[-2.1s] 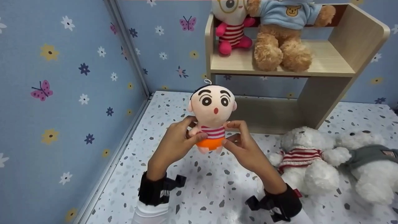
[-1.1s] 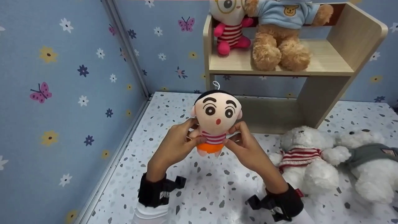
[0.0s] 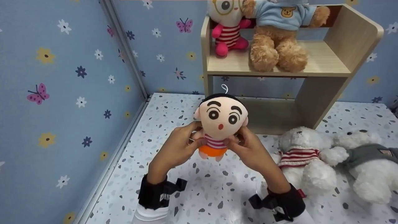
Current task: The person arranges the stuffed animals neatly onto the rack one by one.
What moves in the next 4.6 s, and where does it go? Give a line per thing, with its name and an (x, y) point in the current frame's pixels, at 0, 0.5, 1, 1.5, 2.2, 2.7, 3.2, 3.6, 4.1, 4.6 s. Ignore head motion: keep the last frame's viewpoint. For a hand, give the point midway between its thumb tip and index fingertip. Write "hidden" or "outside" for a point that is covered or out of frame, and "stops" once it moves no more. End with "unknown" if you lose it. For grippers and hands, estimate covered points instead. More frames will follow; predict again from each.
cartoon boy plush doll with orange shorts: (218, 126) (220, 125) (221, 124) (223, 123) (230, 120) (237, 117) (242, 115) (249, 111) (267, 105) (315, 97)
left hand: (204, 130) (205, 130) (206, 129) (208, 129) (209, 129) (212, 134) (228, 154) (232, 170) (232, 175) (234, 174)
right hand: (220, 129) (221, 129) (224, 128) (228, 128) (237, 128) (242, 125) (246, 122) (252, 119) (265, 115) (305, 109)

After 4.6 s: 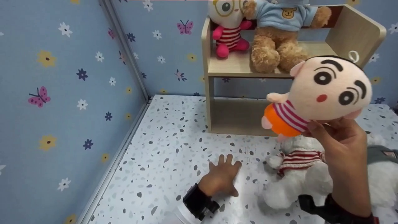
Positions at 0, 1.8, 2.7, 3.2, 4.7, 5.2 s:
cartoon boy plush doll with orange shorts: (317, 98) hidden (349, 29) (346, 26) (341, 26) (341, 25)

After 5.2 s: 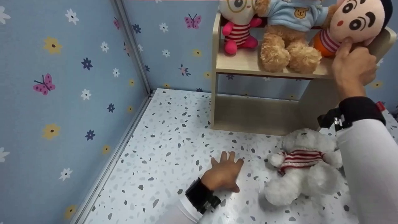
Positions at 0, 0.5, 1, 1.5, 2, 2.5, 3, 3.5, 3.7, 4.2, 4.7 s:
left hand: (237, 173) (237, 173) (237, 172) (236, 173) (237, 173) (236, 173) (238, 172) (249, 163) (261, 159) (276, 153) (283, 153)
right hand: (347, 43) (350, 33) (357, 27) (353, 36) (330, 99) (345, 128) (345, 132) (334, 140) (327, 142) (321, 144) (314, 146)

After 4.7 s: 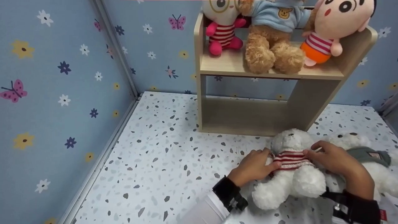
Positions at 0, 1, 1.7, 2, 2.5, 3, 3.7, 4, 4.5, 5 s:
white teddy bear in red-striped sweater: (291, 163) (290, 163) (289, 164) (289, 164) (287, 164) (283, 161) (276, 155) (275, 154) (273, 153) (271, 152)
left hand: (272, 154) (271, 160) (267, 163) (266, 162) (263, 158) (258, 149) (249, 138) (247, 137) stops
right hand: (302, 147) (299, 152) (297, 154) (296, 155) (294, 153) (291, 150) (285, 143) (284, 143) stops

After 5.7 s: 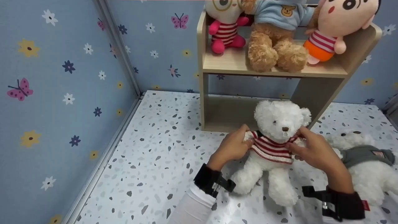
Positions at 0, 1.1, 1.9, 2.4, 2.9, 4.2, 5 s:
white teddy bear in red-striped sweater: (273, 150) (273, 148) (271, 147) (268, 146) (264, 145) (256, 143) (252, 138)
left hand: (248, 133) (247, 132) (253, 131) (250, 130) (248, 128) (242, 129) (233, 125)
right hand: (284, 139) (282, 131) (281, 132) (279, 132) (276, 130) (269, 131) (266, 131)

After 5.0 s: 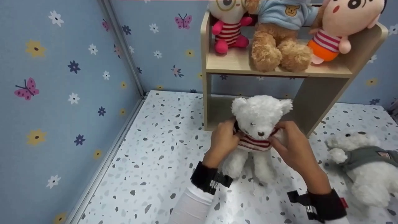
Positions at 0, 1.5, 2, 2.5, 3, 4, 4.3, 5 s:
white teddy bear in red-striped sweater: (256, 138) (232, 121) (233, 121) (236, 120) (238, 110) (237, 99) stops
left hand: (236, 125) (213, 112) (215, 109) (218, 109) (219, 95) (220, 87) stops
right hand: (269, 131) (221, 184) (226, 183) (225, 182) (225, 181) (226, 178) stops

